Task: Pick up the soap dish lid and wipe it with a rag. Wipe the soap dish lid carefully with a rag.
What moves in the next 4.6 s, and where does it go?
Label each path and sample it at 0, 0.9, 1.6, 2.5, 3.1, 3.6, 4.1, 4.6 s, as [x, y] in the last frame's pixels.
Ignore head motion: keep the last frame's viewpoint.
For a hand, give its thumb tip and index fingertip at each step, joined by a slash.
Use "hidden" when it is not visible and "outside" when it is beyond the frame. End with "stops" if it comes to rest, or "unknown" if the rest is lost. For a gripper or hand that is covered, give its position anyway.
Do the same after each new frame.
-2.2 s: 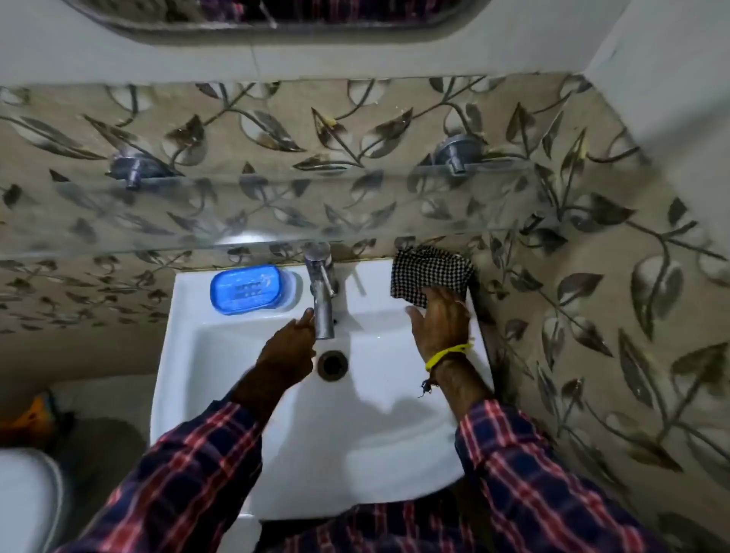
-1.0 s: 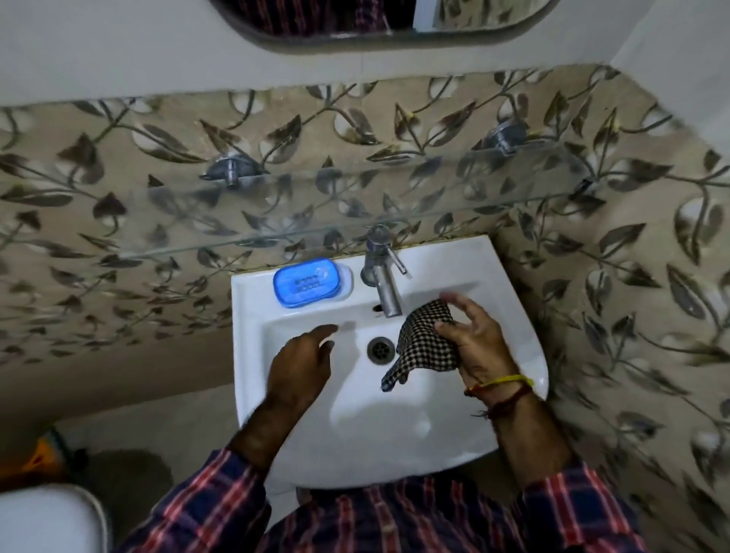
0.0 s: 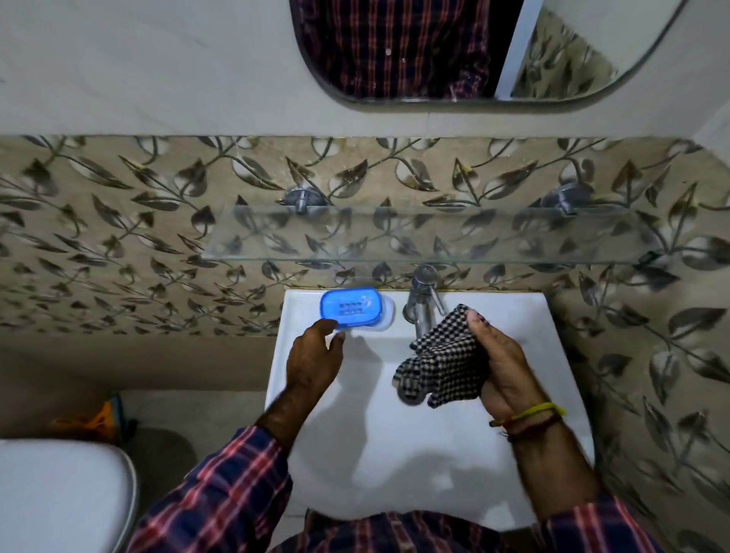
blue plastic soap dish lid: [351, 307] [348, 301] [380, 349] [375, 344] [396, 348] [409, 344] [410, 337] [417, 343]
black and white checkered rag: [445, 361] [428, 369] [441, 380] [466, 381] [468, 367] [443, 365] [441, 376] [448, 372]
left hand: [341, 335]/[335, 324] [343, 327]/[323, 295] [381, 382]/[360, 318] [351, 310]/[379, 300] [376, 308]/[412, 308] [404, 307]/[436, 296] [412, 298]/[434, 284] [420, 307]/[442, 290]
right hand: [464, 314]/[448, 321] [417, 325]/[409, 324] [417, 354]/[431, 339] [435, 336]/[436, 327] [439, 315]/[445, 311] [438, 305]/[434, 309] [424, 316]/[414, 305] [431, 311]/[421, 310]

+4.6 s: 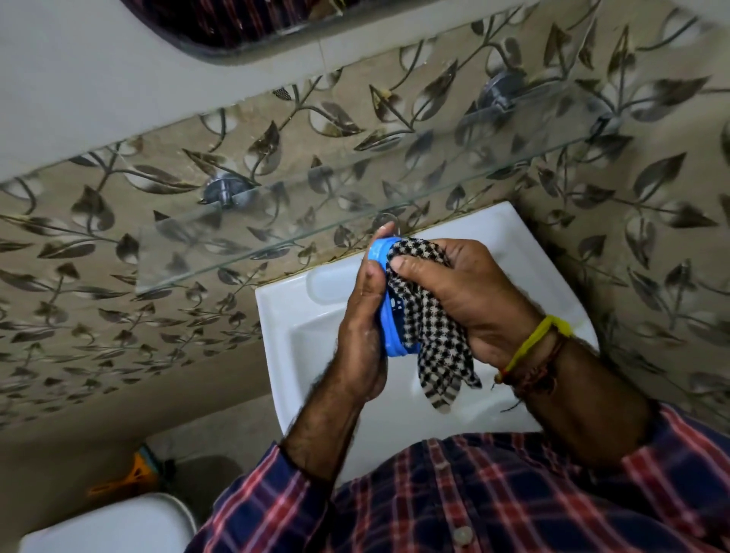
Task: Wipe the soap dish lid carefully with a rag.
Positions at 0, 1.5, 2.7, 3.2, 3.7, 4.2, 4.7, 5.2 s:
blue plastic soap dish lid: [395, 299] [375, 283] [397, 297] [394, 302] [394, 304] [402, 306] [398, 295] [387, 295]
black and white checkered rag: [433, 317] [415, 335] [422, 280] [417, 293] [418, 271] [443, 306] [444, 315] [468, 307]
left hand: [383, 261]/[402, 235] [347, 236]/[379, 223] [372, 248]/[402, 244] [368, 251]/[401, 250] [372, 254]/[402, 250] [392, 266]/[411, 246] [382, 252]/[399, 234] [346, 256]/[388, 239]
right hand: [396, 262]/[385, 265] [416, 342]/[392, 326] [436, 278]/[416, 261] [435, 290]/[416, 278] [408, 278]/[408, 262] [412, 259]/[394, 261] [399, 259]/[384, 253] [420, 255]/[425, 248]

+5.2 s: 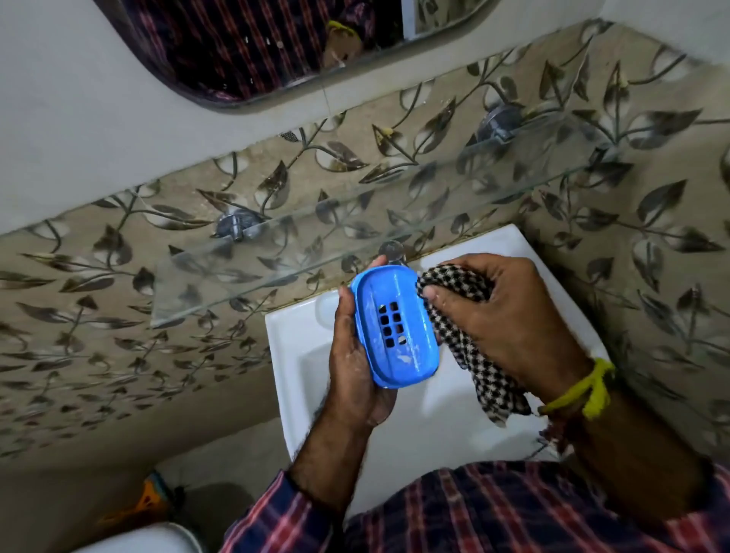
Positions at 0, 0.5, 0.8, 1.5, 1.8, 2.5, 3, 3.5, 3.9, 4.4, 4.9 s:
blue plastic soap dish lid: [394, 326] [405, 344] [408, 337] [400, 329] [393, 326] [380, 318] [388, 322] [385, 318] [381, 319] [386, 328] [393, 334]
black and white checkered rag: [473, 340] [414, 316] [414, 321] [410, 344] [411, 355] [407, 363] [410, 370] [403, 324] [402, 324] [394, 327] [392, 304]
left hand: [353, 288]/[393, 270] [369, 297]/[406, 286] [375, 290]/[415, 280] [365, 283]/[405, 271] [360, 280]/[400, 267] [345, 272]/[386, 263] [354, 275]/[397, 266] [348, 274]/[390, 263] [343, 275]/[383, 266] [355, 285]/[396, 275] [362, 289]/[399, 282]
right hand: [424, 288]/[429, 281] [389, 319]/[384, 298] [400, 326]/[384, 307] [402, 351]/[381, 332] [406, 361]/[383, 351] [414, 362]/[388, 362] [421, 354]/[393, 362] [412, 331]/[395, 313] [403, 332]/[395, 313] [398, 327]/[398, 315] [383, 298]/[389, 286]

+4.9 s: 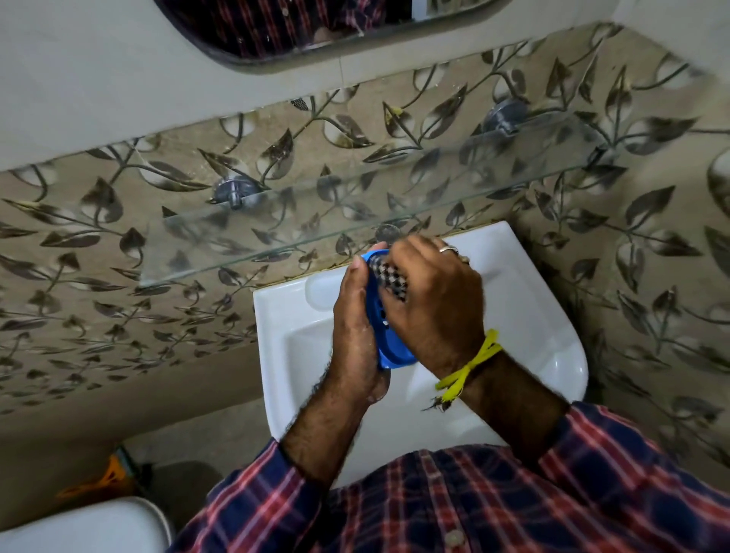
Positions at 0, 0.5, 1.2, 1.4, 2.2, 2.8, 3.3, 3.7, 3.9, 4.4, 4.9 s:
blue plastic soap dish lid: [388, 310] [390, 309] [378, 306] [372, 298] [372, 289] [368, 294] [376, 325] [365, 322] [370, 313] [374, 330] [370, 334]
black and white checkered rag: [390, 279] [410, 277] [404, 298] [407, 312] [395, 336] [423, 312] [392, 298] [408, 304] [422, 294] [406, 320] [399, 319]
left hand: [362, 262]/[398, 261] [362, 265]/[391, 261] [350, 259]/[377, 254] [348, 253]/[376, 245] [363, 245]/[383, 235] [381, 260]/[356, 238] [386, 302]/[384, 302] [378, 292]/[366, 287] [387, 284]/[374, 277] [380, 306]/[380, 294] [375, 307]/[373, 297]
right hand: [382, 273]/[389, 262] [408, 282]/[407, 268] [403, 304]/[398, 294] [411, 318]/[397, 306] [395, 338]/[370, 329] [423, 307]/[404, 304] [401, 288]/[379, 268] [415, 292]/[394, 273] [424, 281]/[411, 252] [411, 293]/[393, 273] [400, 302]/[374, 287]

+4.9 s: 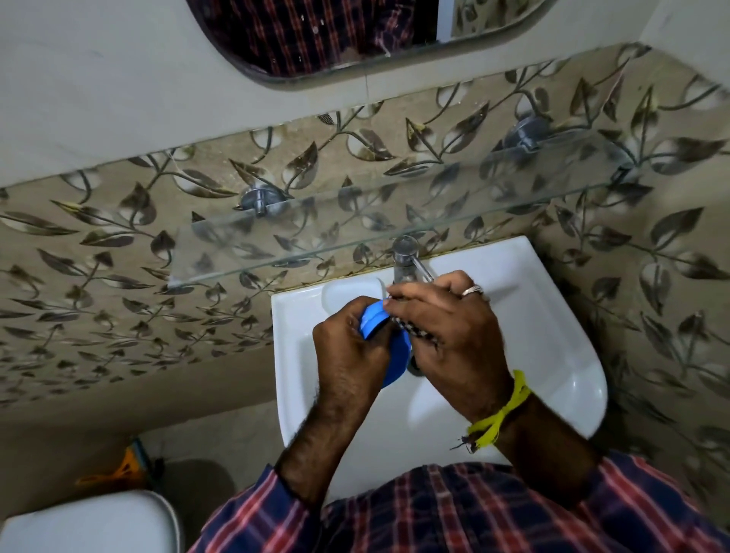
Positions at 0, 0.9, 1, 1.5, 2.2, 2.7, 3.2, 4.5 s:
blue plastic soap dish lid: [384, 343] [375, 338] [366, 329] [376, 339] [379, 343] [370, 333] [367, 337] [372, 329]
black and white checkered rag: [414, 330] [421, 328] [429, 340] [422, 328] [405, 341] [418, 334] [409, 341] [429, 328]
left hand: [390, 317]/[389, 307] [382, 310]/[373, 305] [374, 301]/[361, 296] [380, 313]/[369, 303] [384, 333]/[388, 329] [381, 324]/[373, 327] [373, 328]/[369, 330] [375, 316]/[361, 327]
right hand: [416, 313]/[390, 297] [414, 322]/[394, 280] [420, 337]/[404, 296] [406, 323]/[396, 285] [413, 312]/[388, 302] [425, 305]/[392, 300] [415, 320]/[381, 302] [422, 315]/[400, 284]

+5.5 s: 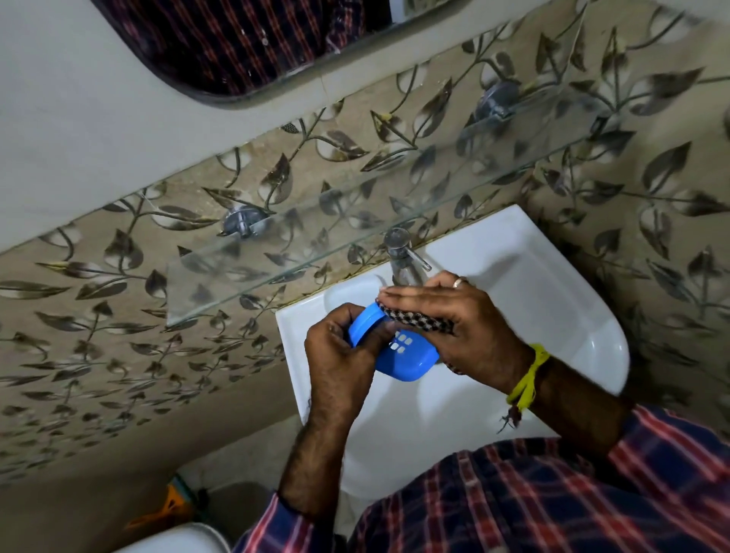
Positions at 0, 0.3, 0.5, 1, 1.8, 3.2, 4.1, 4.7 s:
blue plastic soap dish lid: [394, 342] [371, 322] [377, 324] [350, 307] [366, 290] [392, 286] [397, 310] [388, 310]
black and white checkered rag: [420, 322] [430, 315] [415, 314] [437, 319] [424, 322] [446, 326] [396, 277] [389, 318]
left hand: [392, 323]/[384, 322] [369, 307]/[356, 309] [373, 308]/[363, 305] [336, 291]/[320, 295] [347, 290]/[338, 284] [429, 319]/[369, 265] [361, 284]/[379, 255] [353, 288]/[399, 275]
right hand: [406, 319]/[381, 288] [411, 308]/[397, 278] [400, 303]/[384, 274] [415, 313]/[409, 278] [411, 283]/[423, 251] [414, 266]/[414, 275] [394, 279]/[384, 260] [390, 312]/[369, 292]

